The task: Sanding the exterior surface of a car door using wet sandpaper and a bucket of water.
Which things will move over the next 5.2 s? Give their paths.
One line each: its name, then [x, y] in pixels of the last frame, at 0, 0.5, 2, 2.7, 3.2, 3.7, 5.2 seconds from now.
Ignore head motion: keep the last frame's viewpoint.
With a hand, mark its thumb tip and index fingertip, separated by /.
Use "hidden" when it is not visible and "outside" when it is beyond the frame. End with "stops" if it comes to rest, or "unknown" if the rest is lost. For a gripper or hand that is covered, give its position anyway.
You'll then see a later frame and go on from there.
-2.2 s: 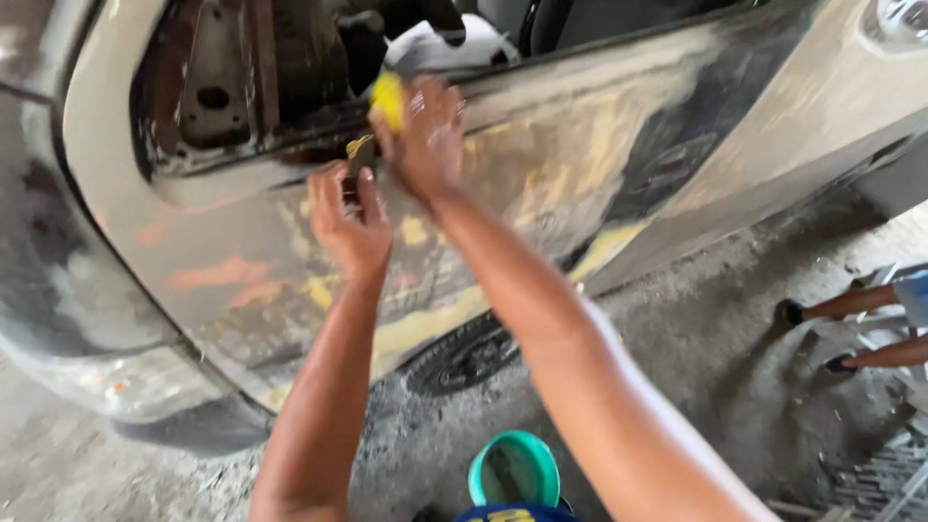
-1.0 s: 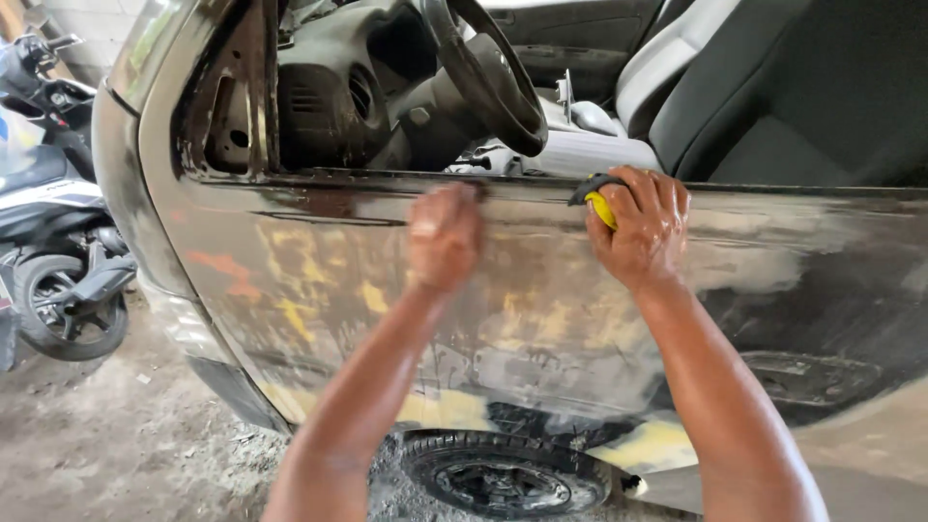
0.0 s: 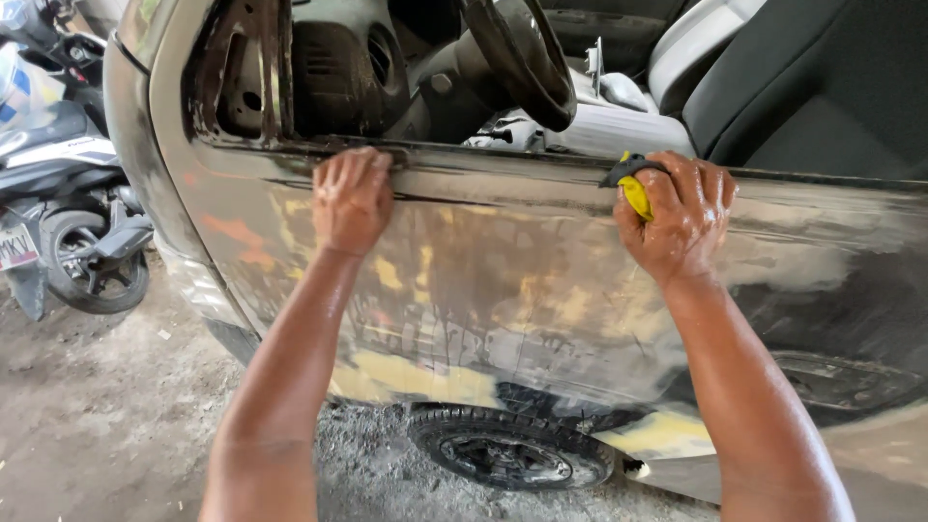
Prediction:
yellow and grey rag: [632, 186] [674, 191] [757, 196] [700, 190] [550, 174] [771, 165] [771, 178]
folded dark sandpaper piece: [386, 157] [525, 175] [453, 153] [493, 162] [570, 172] [649, 181] [588, 169]
left hand: [402, 181]/[403, 160] [522, 201]/[524, 180] [442, 170]/[453, 154] [486, 185]/[495, 168] [505, 188]/[510, 168] [629, 203]/[645, 185] [579, 183]/[589, 170]
right hand: [623, 189]/[639, 178] [668, 203]/[683, 184] [741, 204]/[764, 201] [689, 202]/[708, 185] [554, 195]/[555, 165] [763, 169]/[781, 155] [757, 184]/[778, 171]

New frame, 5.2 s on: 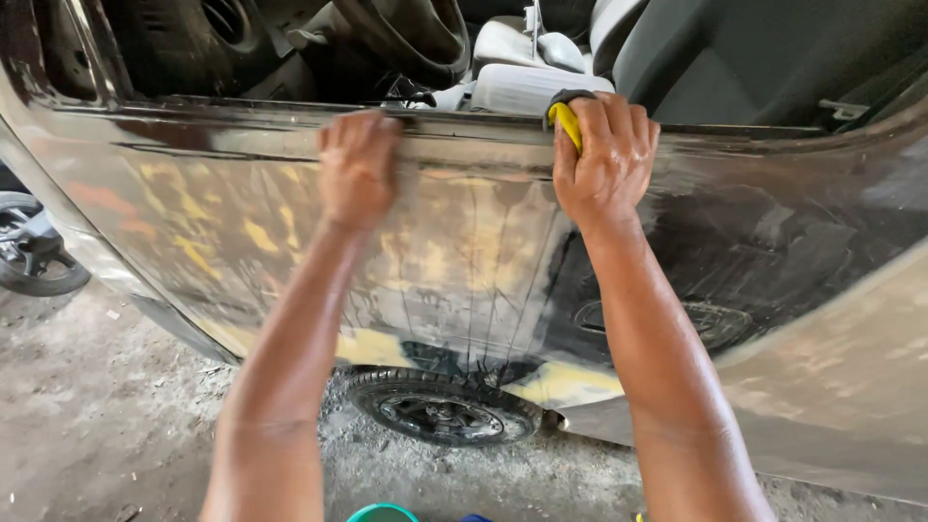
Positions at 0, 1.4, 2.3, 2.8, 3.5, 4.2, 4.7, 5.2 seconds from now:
yellow and grey rag: [567, 116] [686, 116] [515, 111] [438, 107] [417, 107] [481, 99] [475, 97] [469, 99]
folded dark sandpaper piece: [397, 123] [439, 118] [452, 124] [337, 123] [342, 141] [252, 154] [238, 136] [283, 134]
left hand: [392, 139]/[396, 123] [421, 136]/[433, 120] [448, 142]/[437, 123] [336, 143]/[334, 138] [326, 161]/[330, 136] [278, 168]/[275, 153] [264, 150]/[256, 136] [316, 157]/[310, 136]
right hand: [557, 125]/[569, 107] [680, 119]/[693, 99] [506, 117]/[517, 103] [439, 114]/[449, 101] [431, 116]/[431, 97] [484, 113]/[484, 97] [475, 112]/[479, 93] [468, 111]/[471, 90]

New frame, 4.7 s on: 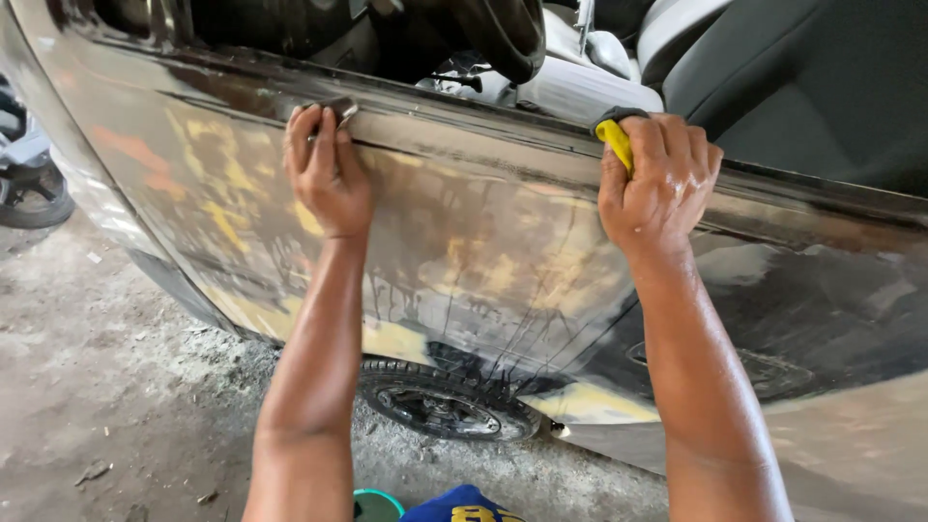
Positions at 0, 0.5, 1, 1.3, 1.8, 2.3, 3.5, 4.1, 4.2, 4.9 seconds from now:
yellow and grey rag: [615, 135] [606, 135] [669, 140] [674, 142] [693, 148] [762, 172] [770, 172] [462, 107] [382, 106] [355, 105]
folded dark sandpaper piece: [338, 113] [384, 120] [457, 136] [430, 132] [456, 145] [569, 186] [393, 143] [190, 86] [237, 108] [165, 92]
left hand: [362, 134]/[357, 118] [412, 153]/[411, 129] [459, 162]/[451, 138] [429, 157]/[435, 140] [453, 168]/[460, 158] [566, 212]/[563, 193] [408, 170]/[404, 153] [217, 116]/[207, 92] [239, 141]/[232, 109] [166, 110]/[153, 84]
right hand: [609, 149]/[622, 132] [599, 146]/[612, 126] [669, 153]/[679, 140] [672, 152]/[683, 136] [689, 158]/[701, 146] [760, 179]/[767, 172] [763, 195]/[777, 181] [458, 118]/[462, 89] [380, 110]/[384, 83] [350, 109]/[359, 96]

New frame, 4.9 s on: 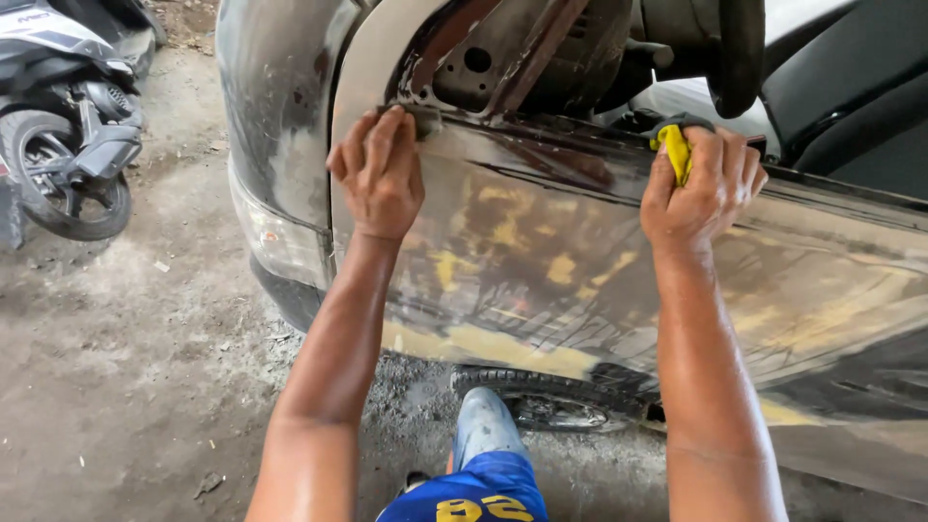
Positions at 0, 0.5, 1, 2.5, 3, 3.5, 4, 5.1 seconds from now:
yellow and grey rag: [674, 146] [661, 148] [655, 151] [416, 217] [428, 204] [385, 80] outside [377, 19]
folded dark sandpaper piece: [418, 122] [485, 142] [573, 166] [424, 181] [436, 169] [482, 109] [486, 76] [477, 21]
left hand: [411, 141]/[409, 114] [470, 178]/[477, 144] [538, 201]/[558, 163] [407, 181]/[415, 184] [437, 215]/[441, 192] [401, 96]/[383, 53] [407, 16]/outside [392, 37]/outside
right hand: [664, 150]/[684, 137] [652, 145]/[672, 136] [646, 156]/[661, 145] [418, 196]/[421, 193] [434, 183]/[429, 185] [474, 110]/[484, 109] [468, 92]/[480, 99] [460, 23]/[481, 37]

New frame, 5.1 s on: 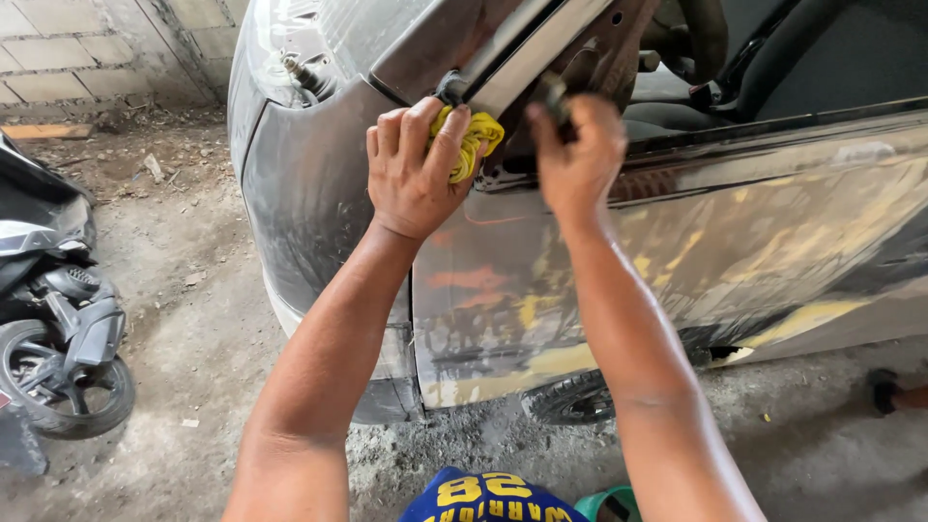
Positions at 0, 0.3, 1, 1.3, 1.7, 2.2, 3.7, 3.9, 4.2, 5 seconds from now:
folded dark sandpaper piece: [554, 100] [555, 96] [541, 122] [544, 109] [560, 87] [514, 139] [640, 39] [606, 37] [627, 19] [600, 0]
left hand: [479, 145]/[463, 105] [475, 147]/[458, 111] [473, 150]/[457, 114] [473, 153]/[456, 115] [472, 152]/[455, 114] [473, 154]/[455, 115] [467, 146]/[445, 116] stops
right hand: [533, 106]/[563, 114] [534, 107]/[563, 120] [525, 126]/[551, 135] [521, 124]/[548, 133] [530, 105]/[559, 121] [516, 135]/[539, 148] [614, 44]/[625, 59] [588, 41]/[625, 48] [597, 29]/[630, 46] [579, 11]/[617, 20]

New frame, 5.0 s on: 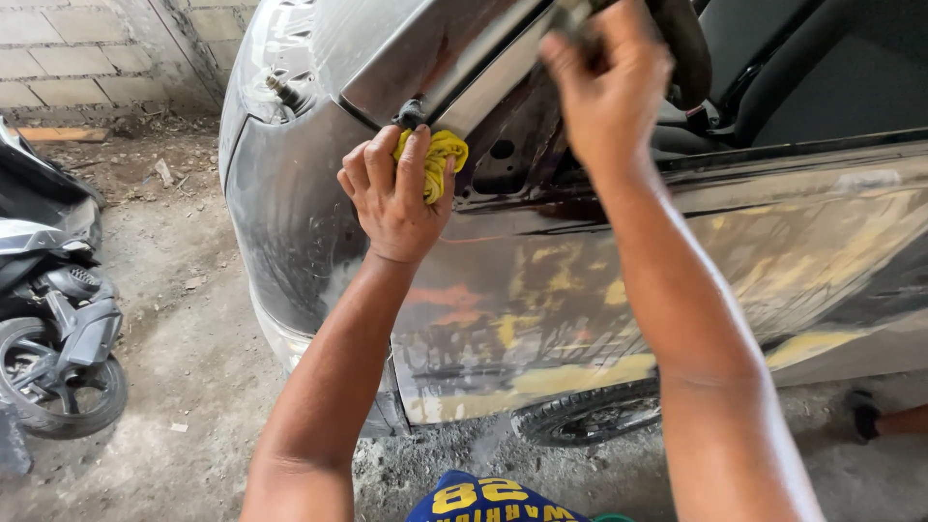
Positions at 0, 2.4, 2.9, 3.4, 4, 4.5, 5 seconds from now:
yellow and grey rag: [436, 154] [560, 36] [571, 34] [505, 101] [436, 170] [431, 173] [434, 179]
folded dark sandpaper piece: [574, 23] [660, 34] [642, 112] [625, 115] [566, 34] [610, 22] [478, 131]
left hand: [447, 160]/[423, 129] [569, 42]/outside [569, 40]/outside unknown
right hand: [553, 33]/[591, 42] [621, 56]/[661, 73] [632, 114]/[656, 124] [613, 122]/[639, 128] [560, 42]/[586, 42] [552, 20]/[589, 47] [486, 122]/[521, 125]

